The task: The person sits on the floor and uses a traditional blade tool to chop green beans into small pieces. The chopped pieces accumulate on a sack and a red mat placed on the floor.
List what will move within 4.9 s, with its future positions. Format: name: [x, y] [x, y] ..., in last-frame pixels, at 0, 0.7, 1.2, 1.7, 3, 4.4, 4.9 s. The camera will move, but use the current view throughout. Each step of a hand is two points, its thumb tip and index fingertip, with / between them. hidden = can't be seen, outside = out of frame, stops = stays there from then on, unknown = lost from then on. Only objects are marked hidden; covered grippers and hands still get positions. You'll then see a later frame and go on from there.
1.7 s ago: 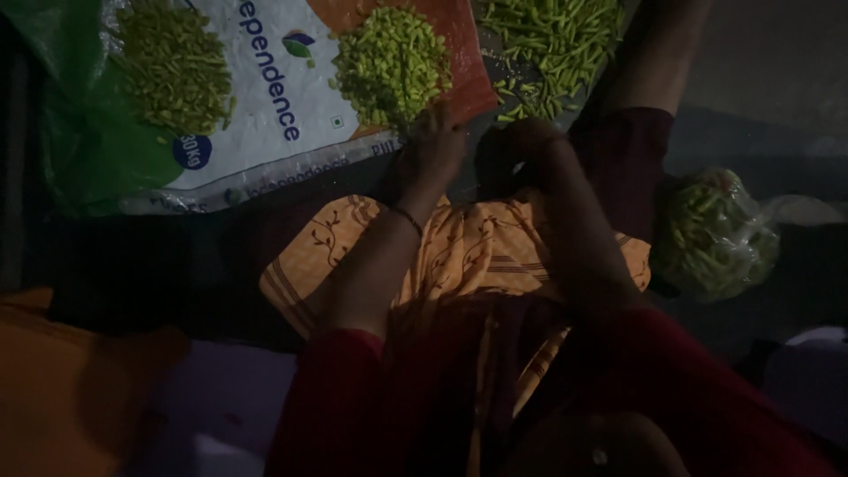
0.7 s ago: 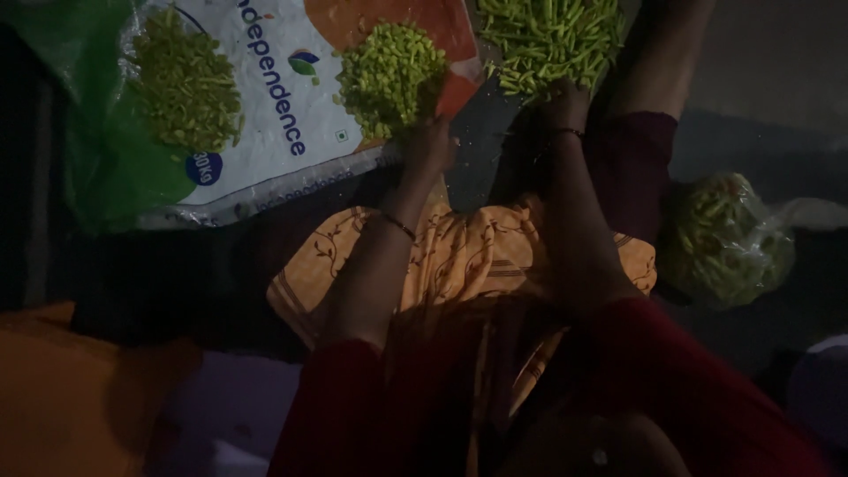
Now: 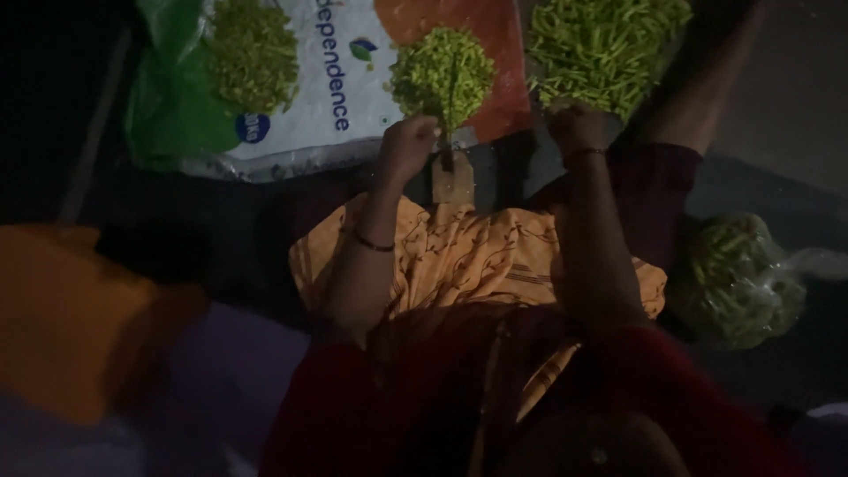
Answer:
small bunch of green beans: [554, 109] [453, 113] [451, 124] [451, 124] hidden hidden hidden
left hand: [442, 127]/[438, 118] [455, 104]/[457, 102] [454, 117]/[457, 117] [453, 116]/[452, 114] [435, 88]/[433, 78] [499, 162]/[496, 151] [502, 160]/[503, 128]
right hand: [547, 104]/[547, 103] [453, 101]/[450, 105] [451, 117]/[451, 106] [450, 123]/[448, 120] [524, 45]/[521, 41] [571, 120]/[584, 96] [584, 116]/[586, 117]

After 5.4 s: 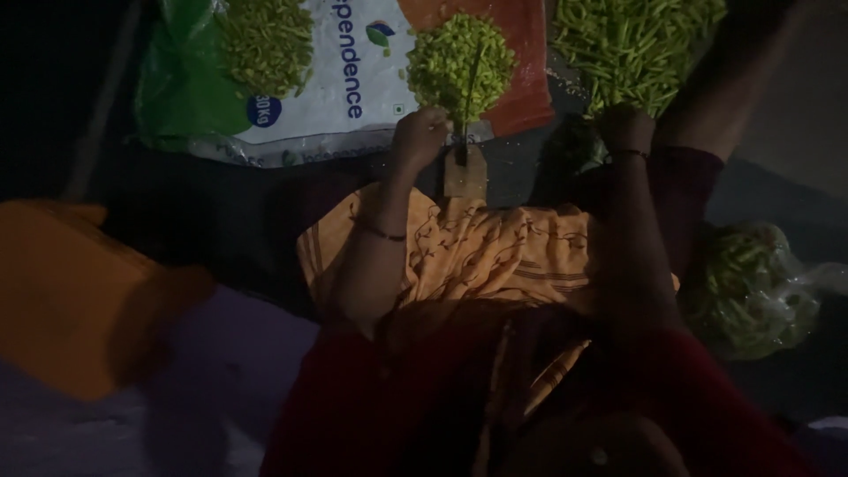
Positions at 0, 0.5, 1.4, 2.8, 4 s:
small bunch of green beans: [604, 117] [478, 108] [470, 120] [466, 125] [465, 125]
left hand: [453, 122]/[448, 119] [477, 91]/[478, 91] [475, 103]/[474, 103] [470, 109]/[468, 105] [471, 106]/[470, 109]
right hand: [592, 111]/[605, 117] [484, 103]/[482, 91] [474, 111]/[470, 97] [464, 127]/[473, 122] [463, 118]/[466, 121]

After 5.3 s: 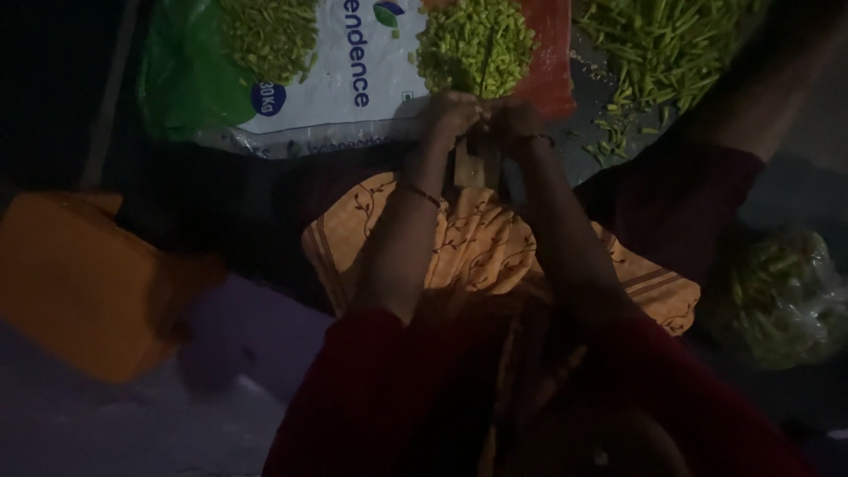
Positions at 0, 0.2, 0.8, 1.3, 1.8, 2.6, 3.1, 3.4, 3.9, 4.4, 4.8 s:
left hand: [489, 94]/[491, 101] [489, 86]/[483, 77] [484, 96]/[476, 107] [475, 54]/[472, 42] [429, 85]/[422, 70] [474, 82]/[469, 74] [523, 122]/[510, 99] [521, 121]/[503, 88] [519, 127]/[506, 93] [522, 144]/[526, 120] [485, 139]/[483, 121]
right hand: [480, 114]/[482, 110] [481, 97]/[481, 97] [479, 95]/[483, 97] [588, 66]/[593, 58] [604, 134]/[614, 132] [562, 78]/[566, 78] [617, 67]/[618, 74] [549, 62]/[560, 43] outside [681, 92]/[689, 85] [683, 96]/[697, 91]

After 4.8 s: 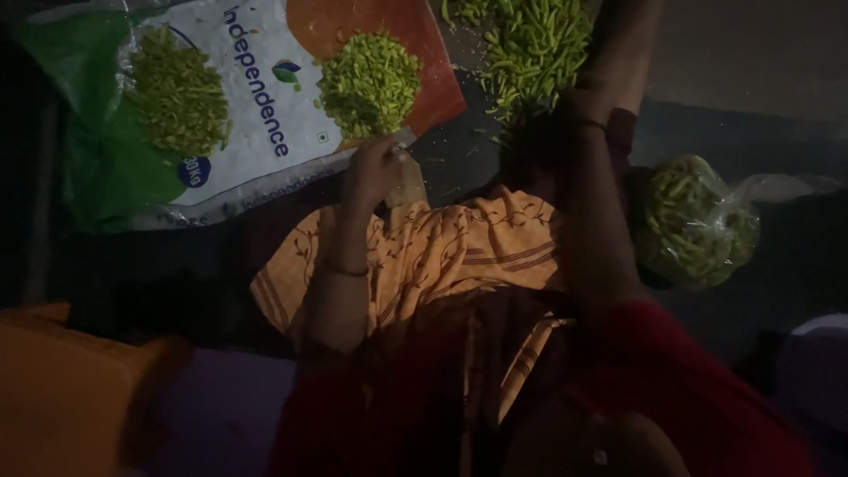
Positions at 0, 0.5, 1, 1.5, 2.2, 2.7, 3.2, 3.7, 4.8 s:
small bunch of green beans: hidden hidden hidden hidden [488, 16] hidden hidden hidden [430, 70]
left hand: [402, 156]/[395, 141] [387, 136]/[381, 128] [390, 136]/[383, 128] [393, 133]/[386, 128] [375, 111]/[374, 110] [362, 131]/[369, 133] [427, 132]/[427, 132] [396, 124]/[394, 121] [391, 136]/[384, 142]
right hand: [557, 77]/[568, 70] [499, 62]/[503, 49] [507, 76]/[515, 80] [518, 69]/[523, 39] [493, 21]/[491, 14] outside outside [485, 38]/[491, 45] [430, 81]/[431, 76]

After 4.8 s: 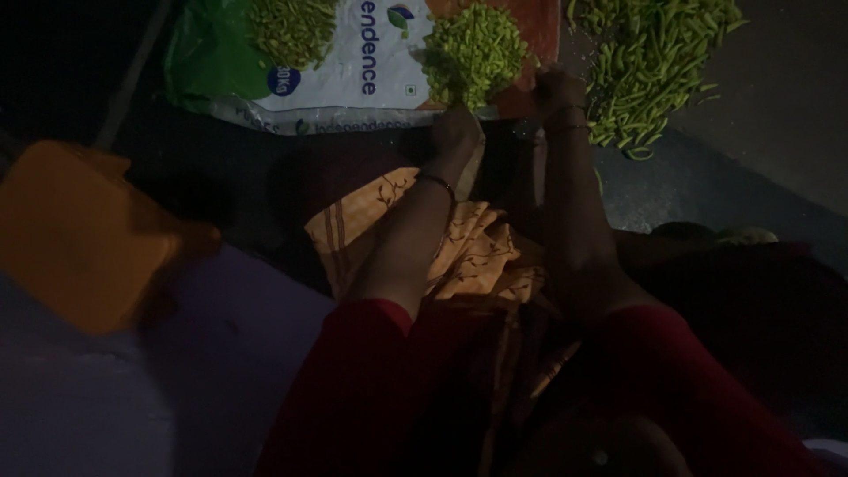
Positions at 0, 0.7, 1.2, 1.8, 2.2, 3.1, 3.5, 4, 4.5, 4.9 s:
small bunch of green beans: [535, 66] [474, 91] [478, 101] [477, 65] [476, 98] [476, 97] [477, 77] [475, 95] [479, 60] hidden
left hand: [473, 117]/[463, 121] [473, 82]/[459, 92] [474, 94]/[471, 92] [467, 37]/[472, 29] [481, 85]/[479, 86] [480, 85]/[472, 81] [481, 59]/[473, 68] [479, 84]/[479, 81] [474, 46]/[473, 34] [470, 83]/[465, 79]
right hand: [531, 77]/[533, 72] [479, 93]/[486, 92] [471, 91]/[479, 91] [484, 65]/[498, 65] [468, 83]/[474, 89] [469, 83]/[467, 81] [470, 70]/[475, 66] [464, 86]/[463, 88] [481, 51]/[478, 41] [469, 72]/[468, 57]

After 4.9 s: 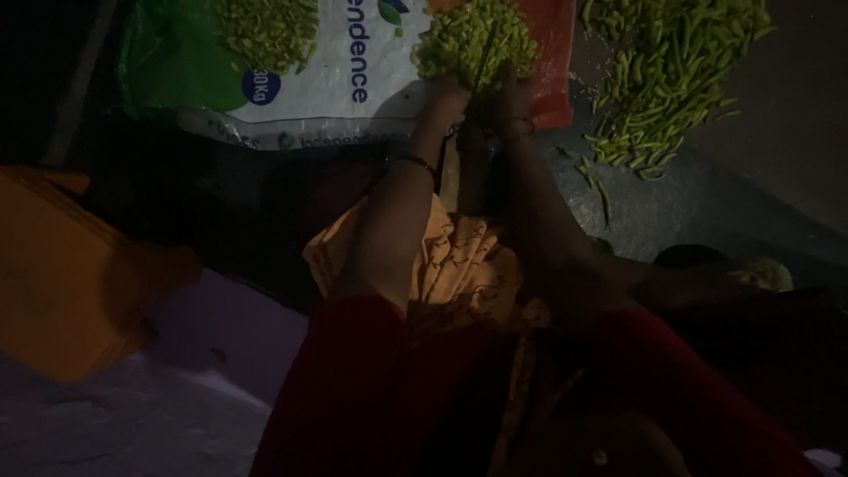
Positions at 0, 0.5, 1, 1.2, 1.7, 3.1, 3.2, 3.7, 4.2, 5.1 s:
small bunch of green beans: hidden hidden hidden hidden hidden [561, 50] [542, 59] [507, 80] [482, 97] [488, 85]
left hand: [471, 83]/[465, 77] outside unknown

